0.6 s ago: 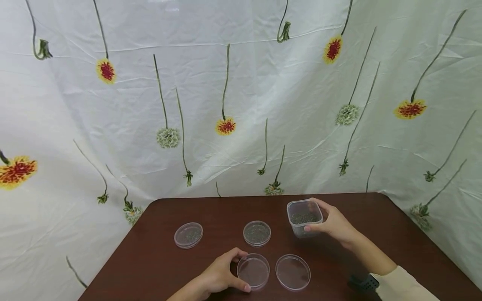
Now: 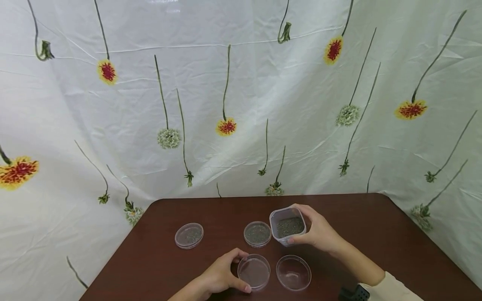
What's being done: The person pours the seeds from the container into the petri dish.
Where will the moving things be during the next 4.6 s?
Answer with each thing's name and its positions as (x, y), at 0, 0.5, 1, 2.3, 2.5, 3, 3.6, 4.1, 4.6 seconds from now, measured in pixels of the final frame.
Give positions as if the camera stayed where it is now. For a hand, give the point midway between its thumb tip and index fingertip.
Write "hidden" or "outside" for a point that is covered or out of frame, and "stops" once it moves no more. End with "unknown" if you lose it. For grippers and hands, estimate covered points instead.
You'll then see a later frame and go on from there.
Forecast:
clear square plastic seed container: (288, 226) (276, 237) (269, 240) (263, 247) (263, 247) stops
right hand: (278, 223) (267, 236) (259, 239) (254, 246) (253, 246) stops

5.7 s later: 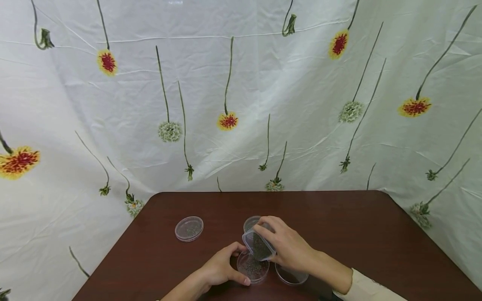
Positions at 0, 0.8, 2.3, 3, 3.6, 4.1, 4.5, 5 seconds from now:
clear square plastic seed container: (259, 245) (261, 243) (262, 235) (274, 229) (309, 222) (325, 223) (334, 225) (335, 225)
right hand: (250, 244) (251, 241) (254, 227) (265, 223) (301, 217) (317, 218) (325, 220) (325, 220)

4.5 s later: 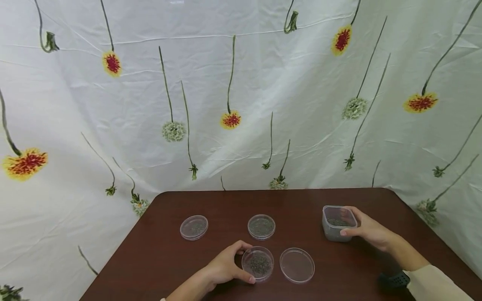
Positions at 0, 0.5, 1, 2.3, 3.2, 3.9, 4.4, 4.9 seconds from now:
clear round petri dish lid: (297, 265) (297, 265) (297, 265) (297, 265) (297, 265) (289, 264) (287, 256) (284, 246)
right hand: (330, 219) (330, 218) (334, 214) (296, 218) (286, 260) (277, 264) (272, 253) (270, 242)

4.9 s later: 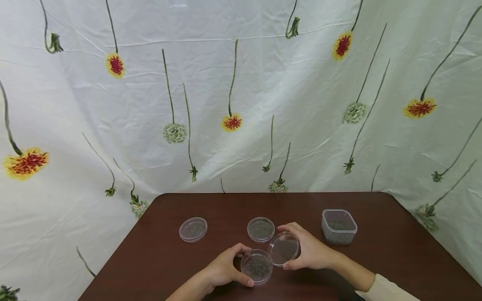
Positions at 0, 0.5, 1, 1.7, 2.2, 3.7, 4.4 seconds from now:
clear round petri dish lid: (284, 248) (284, 254) (280, 251) (273, 250) (261, 256) (257, 262) (256, 264)
right hand: (270, 245) (268, 247) (265, 245) (260, 249) (251, 251) (244, 259) (245, 259)

